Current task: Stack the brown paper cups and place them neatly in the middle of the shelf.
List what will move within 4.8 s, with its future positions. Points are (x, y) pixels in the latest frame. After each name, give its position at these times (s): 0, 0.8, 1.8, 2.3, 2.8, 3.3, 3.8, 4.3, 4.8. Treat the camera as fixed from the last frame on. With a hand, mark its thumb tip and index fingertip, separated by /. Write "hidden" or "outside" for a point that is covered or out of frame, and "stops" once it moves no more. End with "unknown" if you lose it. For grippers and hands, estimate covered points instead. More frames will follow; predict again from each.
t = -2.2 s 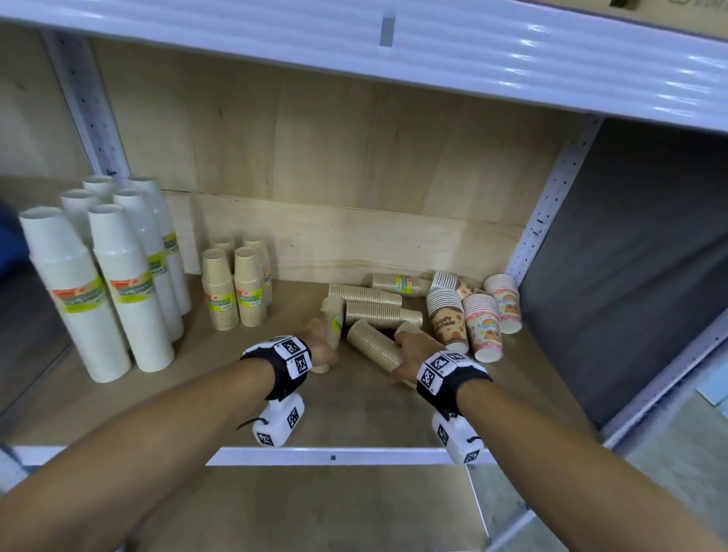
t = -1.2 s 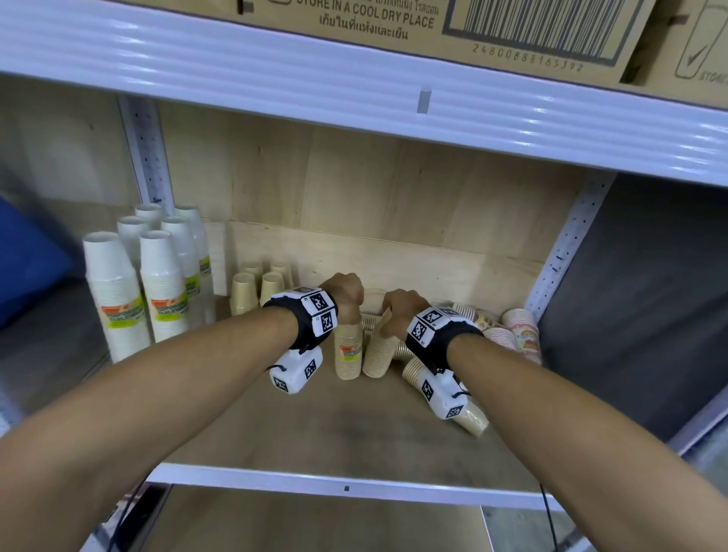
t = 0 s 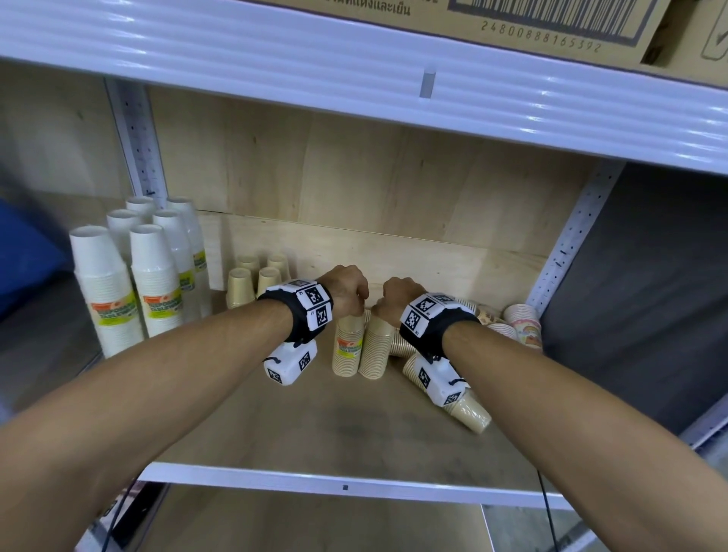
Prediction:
brown paper cup stack: (348, 341) (347, 339) (289, 327) (235, 328) (226, 331) (234, 306) stops
brown paper cup stack: (377, 345) (379, 342) (327, 326) (268, 323) (255, 325) (268, 302) stops
brown paper cup stack: (402, 346) (402, 346) (402, 346) (402, 346) (402, 346) (402, 346) (402, 346) (415, 329) (415, 328)
left hand: (360, 306)/(367, 296) (356, 308)/(366, 297) (294, 290)/(309, 284) (242, 295)/(251, 289) (233, 292)/(243, 288) (306, 277)/(311, 261) (394, 317)/(401, 302) (397, 347)/(405, 326) (396, 354)/(404, 328)
right hand: (379, 307)/(389, 309) (375, 306)/(388, 302) (327, 296)/(331, 286) (275, 297)/(281, 291) (265, 292)/(271, 285) (339, 296)/(349, 273) (434, 352)/(447, 347) (446, 402)/(461, 372) (447, 410)/(462, 377)

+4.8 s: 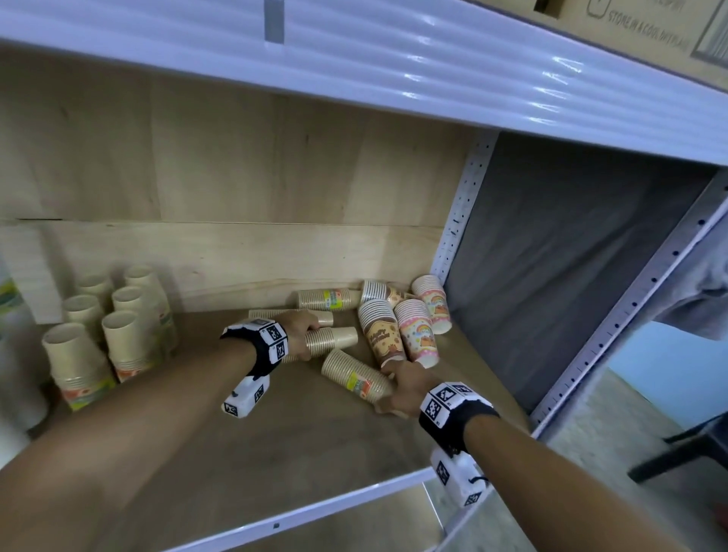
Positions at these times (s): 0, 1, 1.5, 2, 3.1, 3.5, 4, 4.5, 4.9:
brown paper cup stack: (325, 339) (272, 326) (246, 349) (245, 363) (251, 367) (253, 363) (190, 397) (70, 431) (55, 439)
brown paper cup stack: (362, 381) (327, 348) (293, 345) (296, 348) (290, 352) (292, 352) (252, 368) (145, 401) (124, 409)
left hand: (312, 356)/(317, 324) (281, 339)/(279, 305) (259, 366)/(256, 329) (279, 321)/(259, 304) (266, 313)/(266, 299) (262, 316)/(268, 302) (193, 345)/(204, 334) (69, 381)/(84, 364) (42, 398)/(69, 377)
right hand: (373, 404)/(383, 364) (317, 325)/(330, 312) (285, 323)/(287, 301) (283, 318)/(297, 307) (287, 318)/(296, 314) (285, 317)/(297, 313) (238, 335)/(248, 322) (119, 374)/(127, 355) (89, 386)/(104, 368)

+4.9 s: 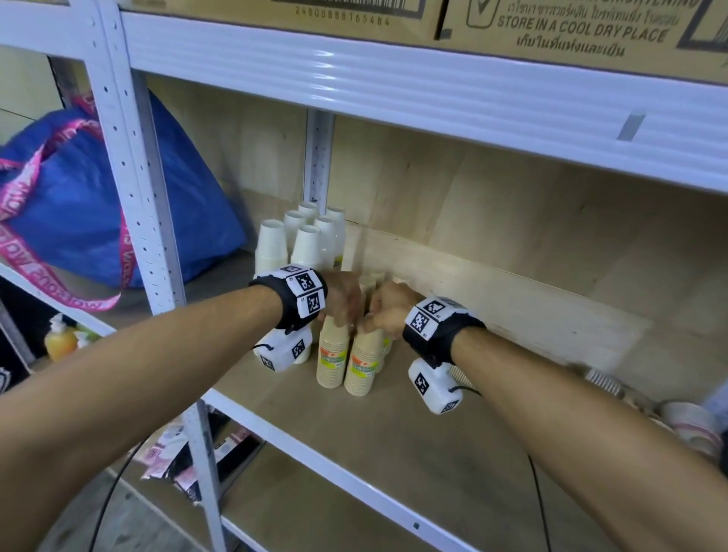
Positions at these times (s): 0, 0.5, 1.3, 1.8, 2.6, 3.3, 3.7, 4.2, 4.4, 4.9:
brown paper cup stack: (332, 351) (346, 323) stops
brown paper cup stack: (364, 357) (375, 320) stops
brown paper cup stack: (529, 379) (529, 379) (529, 379) (500, 332) (493, 343) (492, 341) (497, 318) (489, 344) (490, 347) (489, 356)
brown paper cup stack: hidden hidden (537, 362) (534, 362) (524, 361) (514, 355) (528, 361) (510, 369) stops
left hand: (337, 324)/(350, 320) (376, 288)/(385, 282) (489, 347)/(498, 330) (490, 384)/(503, 357) (471, 383)/(487, 364) (469, 379)/(481, 356) (483, 354)/(482, 325) (478, 371)/(478, 339) (484, 360)/(481, 332) (498, 330)/(505, 320)
right hand: (360, 330)/(371, 323) (398, 304)/(410, 301) (545, 360)/(554, 337) (548, 376)/(558, 349) (534, 371)/(539, 355) (527, 373)/(531, 361) (540, 357)/(538, 340) (514, 361)/(514, 342) (513, 359)/(513, 339) (515, 342)/(535, 337)

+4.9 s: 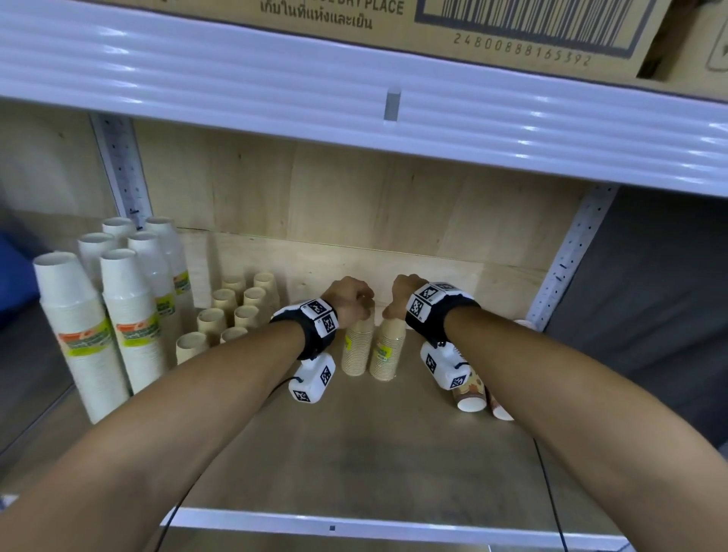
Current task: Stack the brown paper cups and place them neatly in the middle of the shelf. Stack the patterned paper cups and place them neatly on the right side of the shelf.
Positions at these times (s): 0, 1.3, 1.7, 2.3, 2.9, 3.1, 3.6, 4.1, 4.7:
brown paper cup stack: (356, 344) (354, 346) (348, 352) (267, 410) (178, 431) (176, 432) (181, 401) stops
brown paper cup stack: (388, 346) (383, 350) (380, 351) (321, 402) (229, 421) (226, 421) (229, 387) stops
left hand: (369, 309)/(373, 297) (366, 309)/(368, 299) (353, 324)/(359, 313) (276, 360)/(278, 344) (183, 386)/(190, 365) (176, 393)/(186, 374) (203, 355)/(195, 345) (338, 298)/(333, 286) (472, 350)/(462, 327)
right hand: (386, 315)/(401, 306) (387, 317)/(390, 310) (379, 320)/(385, 312) (311, 365)/(319, 352) (211, 389)/(229, 372) (210, 386)/(220, 368) (216, 368)/(238, 346) (369, 324)/(380, 304) (512, 365)/(521, 343)

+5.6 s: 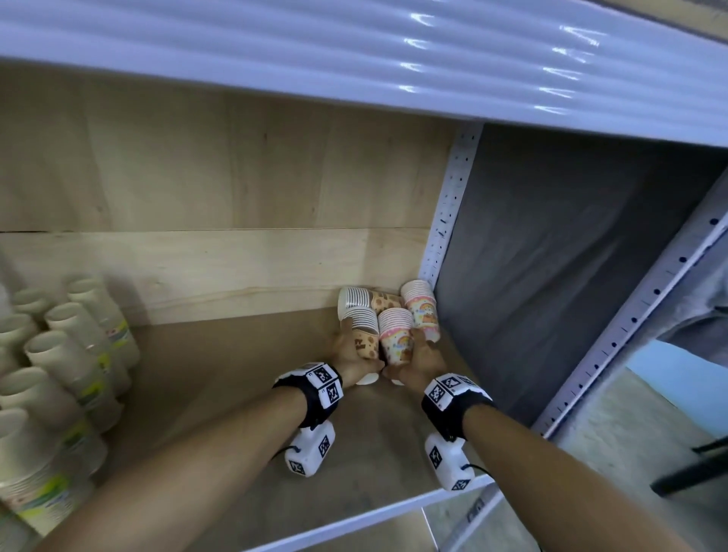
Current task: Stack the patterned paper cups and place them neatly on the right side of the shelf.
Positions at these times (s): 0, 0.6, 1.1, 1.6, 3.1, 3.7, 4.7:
brown patterned cup stack: (363, 341) (349, 329) (308, 362) (282, 370) (146, 399) (153, 366) (153, 366)
pink patterned cup stack: (396, 339) (391, 330) (371, 353) (361, 353) (211, 377) (217, 351) (217, 351)
brown patterned cup stack: (370, 300) (370, 300) (370, 300) (370, 300) (370, 300) (370, 300) (390, 308)
left hand: (385, 364)/(349, 321) (355, 349)/(333, 309) (321, 321)/(313, 304) (300, 329)/(293, 314) (171, 345)/(169, 322) (279, 294)/(280, 270) (384, 327)/(388, 293)
right hand: (383, 370)/(416, 328) (399, 335)/(411, 317) (372, 319)/(373, 306) (363, 319)/(368, 303) (198, 335)/(208, 308) (331, 291)/(339, 277) (414, 328)/(431, 306)

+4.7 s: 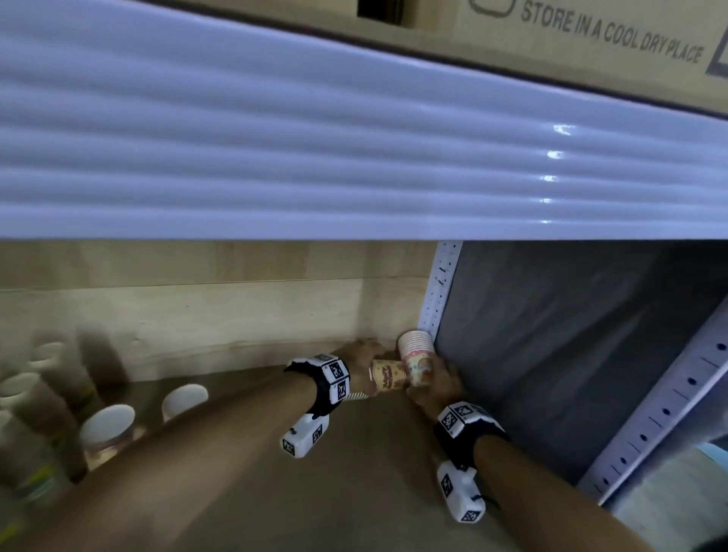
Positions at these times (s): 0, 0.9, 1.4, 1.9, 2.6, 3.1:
brown patterned cup stack: (381, 377) (370, 377) (329, 427) (317, 459) (311, 479) (312, 448)
pink patterned cup stack: (417, 356) (413, 364) (380, 432) (373, 454) (374, 448) (374, 419)
left hand: (378, 389)/(383, 348) (363, 398)/(368, 346) (349, 424)/(334, 370) (344, 445)/(339, 414) (347, 395)/(349, 377) (344, 385)/(345, 361)
right hand: (412, 388)/(431, 361) (424, 377)/(432, 355) (385, 374)/(384, 372) (369, 392)/(365, 388) (377, 377)/(388, 357) (375, 361)/(385, 346)

